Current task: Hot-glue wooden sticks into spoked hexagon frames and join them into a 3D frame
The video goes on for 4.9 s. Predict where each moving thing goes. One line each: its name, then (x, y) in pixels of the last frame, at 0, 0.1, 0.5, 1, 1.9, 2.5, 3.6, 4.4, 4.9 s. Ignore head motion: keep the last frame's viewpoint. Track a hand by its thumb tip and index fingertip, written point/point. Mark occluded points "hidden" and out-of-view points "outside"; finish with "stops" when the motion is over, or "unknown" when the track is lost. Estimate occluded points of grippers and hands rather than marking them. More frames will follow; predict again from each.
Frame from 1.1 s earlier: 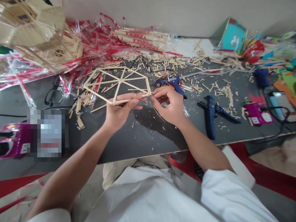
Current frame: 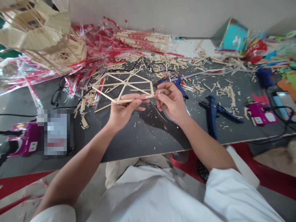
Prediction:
spoked hexagon frame of wooden sticks: (126, 83) (125, 83) (119, 76) (125, 74) (141, 68) (142, 70) (132, 68) (129, 60) (133, 61)
blue hot glue gun: (174, 83) (174, 83) (174, 83) (174, 83) (174, 83) (174, 83) (173, 84) (182, 75) (173, 76)
left hand: (143, 100)/(143, 98) (143, 99)/(143, 98) (143, 101)/(142, 100) (143, 109)/(151, 112) (139, 94)/(135, 96) (140, 97)/(136, 98) (125, 84)/(123, 87) (124, 83)/(122, 87) (125, 85)/(124, 89)
right hand: (155, 94)/(159, 88) (155, 94)/(157, 86) (161, 88)/(163, 91) (162, 86)/(156, 90) (161, 89)/(160, 89) (162, 86)/(158, 87) (168, 90)/(176, 86) (174, 85)/(184, 78) (168, 87)/(171, 82)

